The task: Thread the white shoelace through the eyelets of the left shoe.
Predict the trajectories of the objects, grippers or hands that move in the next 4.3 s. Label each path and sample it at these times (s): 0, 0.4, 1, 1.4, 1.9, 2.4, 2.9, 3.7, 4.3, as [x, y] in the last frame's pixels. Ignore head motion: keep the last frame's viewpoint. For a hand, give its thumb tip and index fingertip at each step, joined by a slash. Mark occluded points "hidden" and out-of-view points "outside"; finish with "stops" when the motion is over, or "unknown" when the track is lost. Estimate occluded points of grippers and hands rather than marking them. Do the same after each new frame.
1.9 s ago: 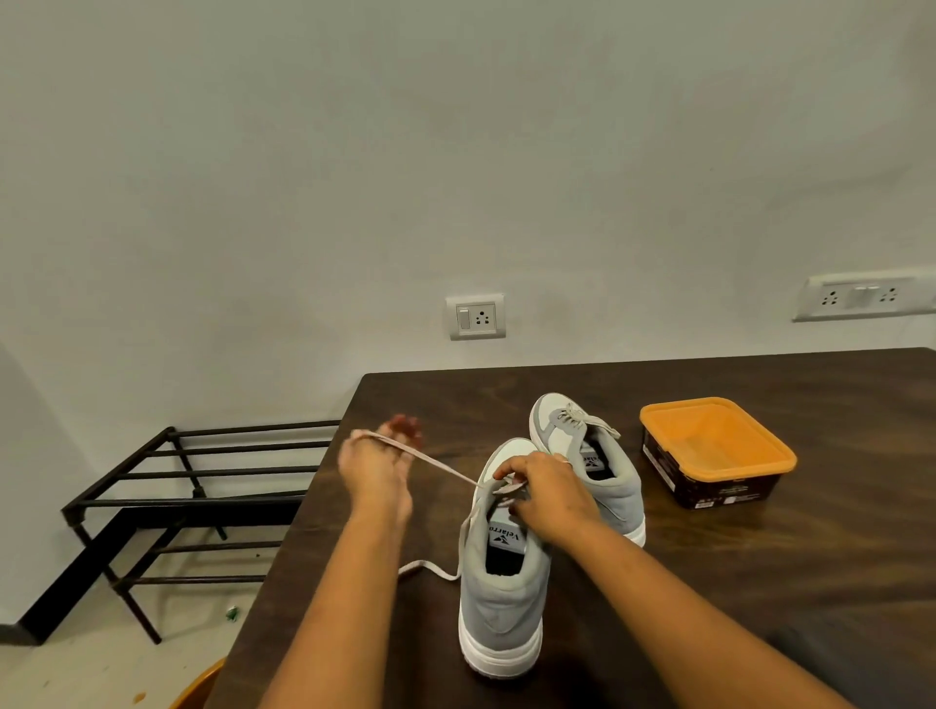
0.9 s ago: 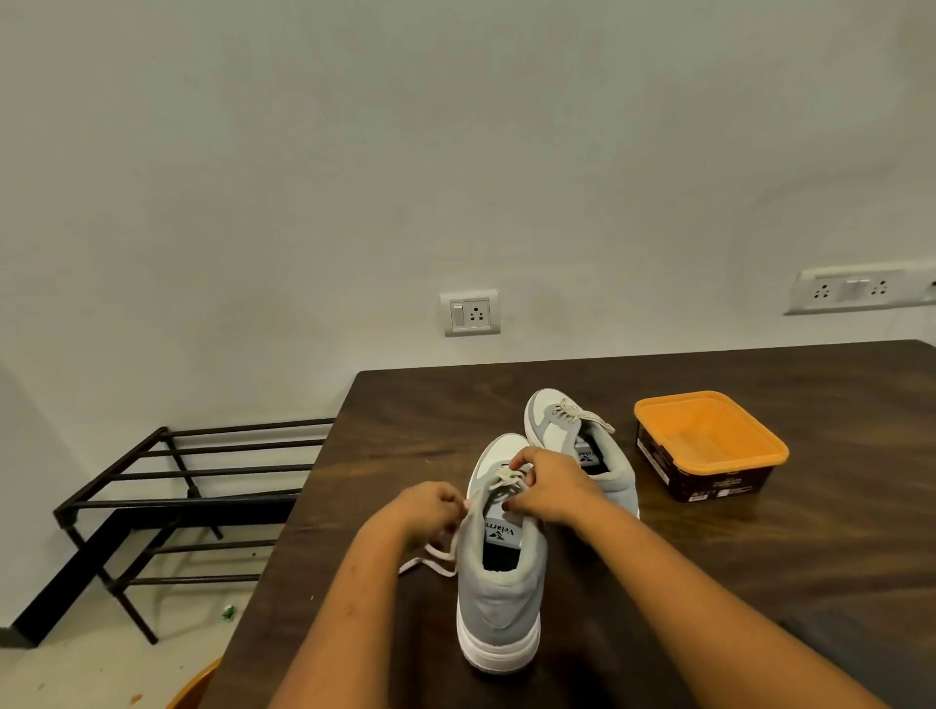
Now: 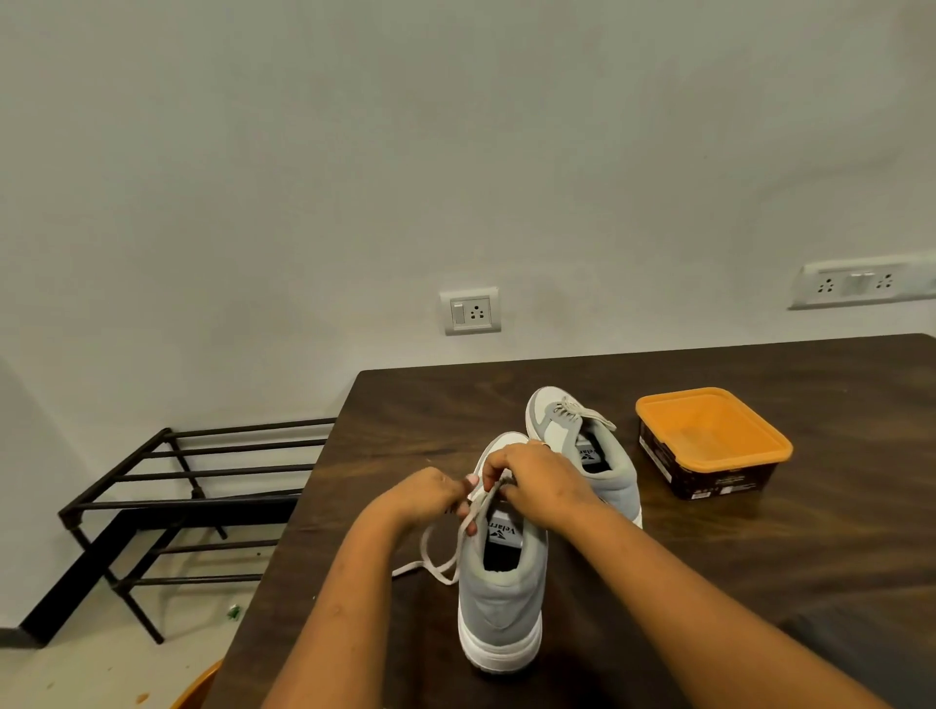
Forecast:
white shoelace: [477, 498] [474, 508] [485, 470] [497, 473] [511, 473] [524, 485] [524, 485] stops
left hand: [478, 475]/[473, 525] [460, 513]/[466, 512] [459, 418]/[464, 398] [484, 430]/[489, 412] [508, 460]/[518, 454] [514, 479]/[513, 486] [513, 472]/[515, 472] [519, 482]/[521, 481] [530, 477]/[523, 475]
right hand: [509, 484]/[485, 489] [505, 485]/[477, 487] [490, 432]/[480, 448] [536, 455]/[512, 460] [518, 446]/[526, 439] [536, 508]/[533, 504] [531, 507]/[527, 503] [527, 510]/[527, 502] [538, 486]/[526, 498]

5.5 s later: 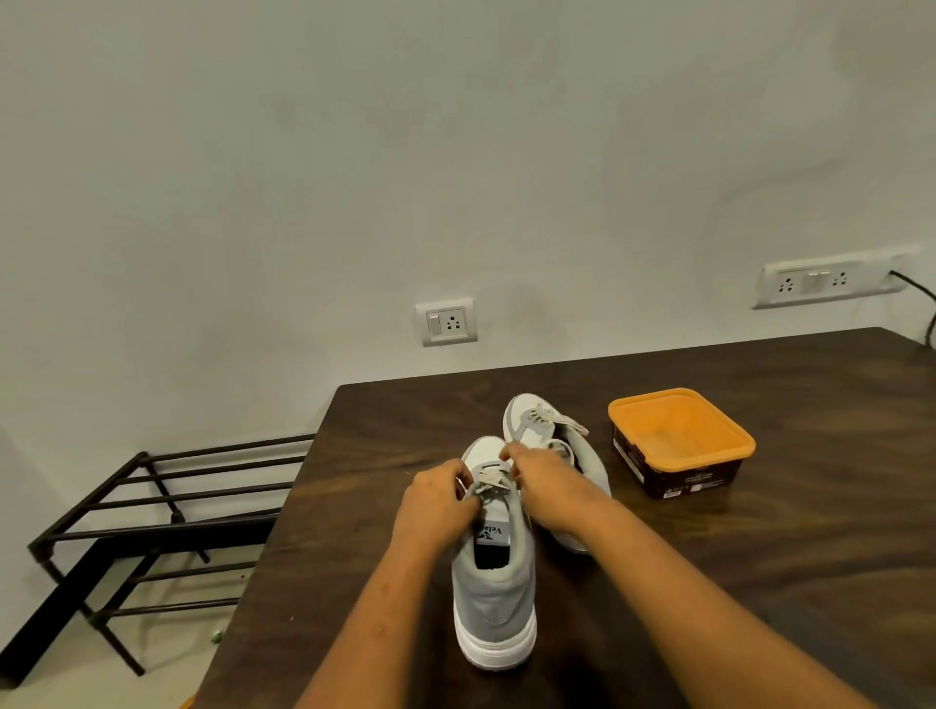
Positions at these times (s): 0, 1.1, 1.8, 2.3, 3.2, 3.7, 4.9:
grey and white left sneaker: [493, 553] [470, 552] stops
white shoelace: [491, 479] [474, 480] [468, 483] [480, 463] [457, 460] [448, 458] [461, 479]
left hand: [472, 497]/[472, 490] [436, 493]/[447, 496] [427, 488]/[429, 499] [493, 464]/[490, 468] [427, 404]/[442, 421] [428, 410]/[452, 424] [440, 488]/[441, 493]
right hand: [519, 480]/[505, 466] [531, 490]/[513, 498] [532, 473]/[519, 491] [484, 433]/[479, 418] [473, 398]/[469, 382] [453, 468]/[450, 452] [484, 475]/[487, 493]

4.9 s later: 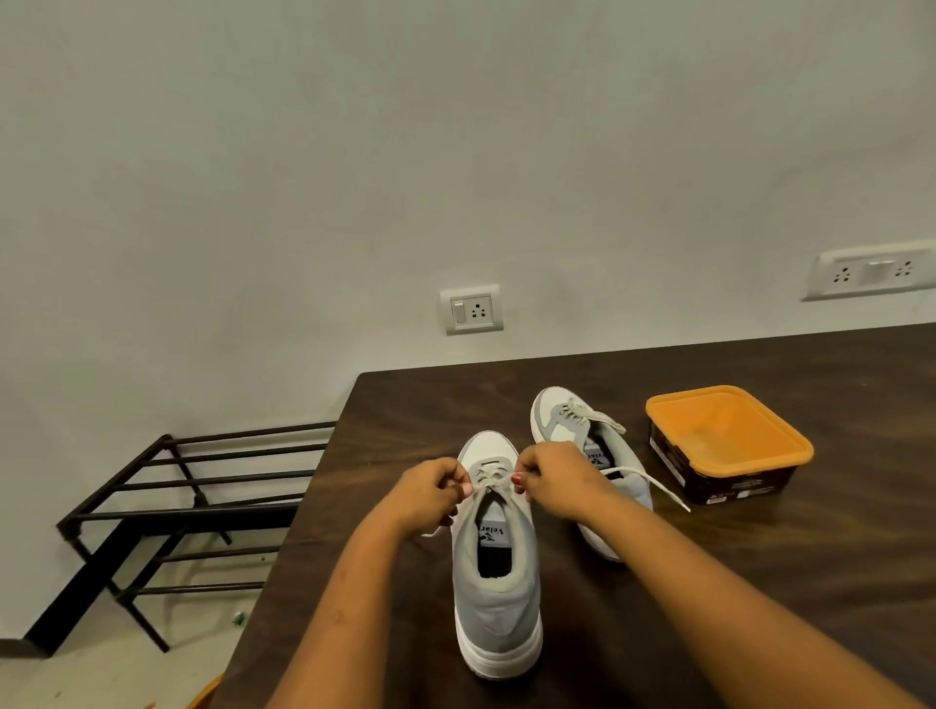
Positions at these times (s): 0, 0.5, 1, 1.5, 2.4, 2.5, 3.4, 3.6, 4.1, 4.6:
white shoelace: [491, 478] [489, 467] [490, 463] [484, 459] [488, 469] [485, 473] [489, 473] [490, 470] [491, 479] [491, 479]
left hand: [468, 486]/[470, 492] [459, 429]/[485, 446] [484, 451]/[500, 437] [491, 471]/[498, 455] [482, 464]/[473, 472] [487, 459]/[476, 468] [481, 455]/[478, 466] [455, 461]/[452, 464] [441, 456]/[435, 471] [437, 458]/[429, 476]
right hand: [517, 474]/[519, 493] [507, 427]/[486, 439] [496, 451]/[484, 441] [491, 454]/[490, 445] [498, 461]/[476, 448] [497, 467]/[477, 458] [499, 455]/[496, 455] [519, 459]/[518, 459] [543, 468]/[538, 463] [550, 469]/[543, 466]

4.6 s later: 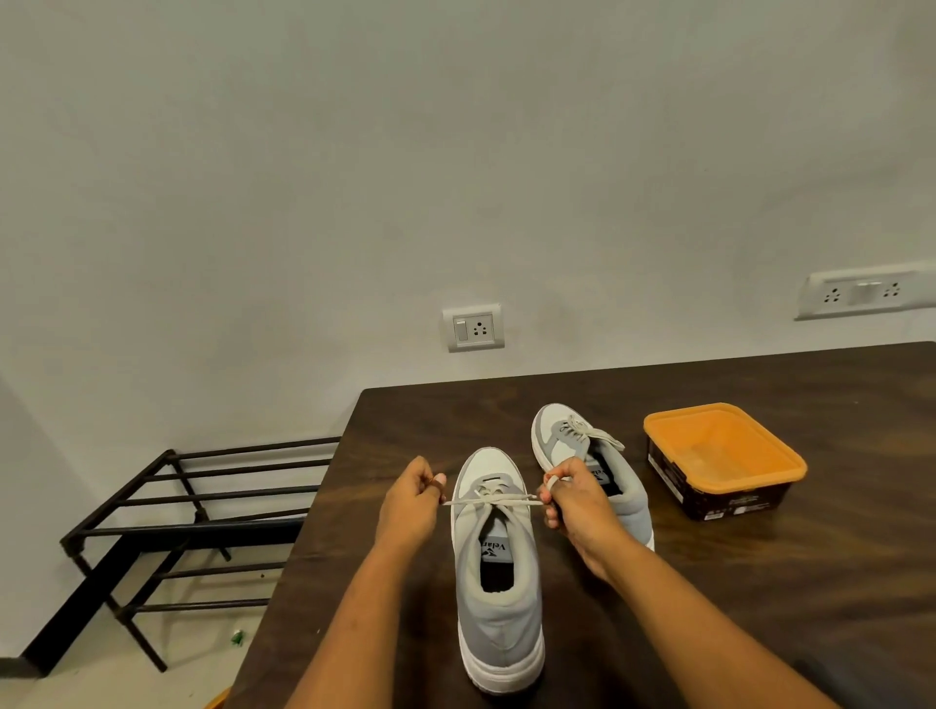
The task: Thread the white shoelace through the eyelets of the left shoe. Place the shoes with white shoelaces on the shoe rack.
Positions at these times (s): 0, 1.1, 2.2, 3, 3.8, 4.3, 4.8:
grey and white left sneaker: [497, 570] [497, 570] [509, 531] [507, 511] [406, 350] [216, 362] [213, 428]
grey and white right sneaker: [595, 475] [595, 475] [592, 533] [586, 510] [484, 335] [292, 341] [262, 409]
white shoelace: [493, 496] [492, 490] [510, 472] [508, 459] [410, 325] [226, 339] [225, 412]
left hand: [440, 475]/[433, 492] [468, 478]/[467, 481] [539, 569]/[521, 509] [530, 557]/[520, 530] [429, 392]/[421, 391] [235, 405]/[235, 410] [229, 462]/[227, 464]
right hand: [551, 486]/[543, 483] [522, 487]/[511, 494] [564, 565]/[562, 527] [555, 546]/[553, 522] [456, 388]/[450, 394] [263, 394]/[264, 393] [242, 447]/[245, 445]

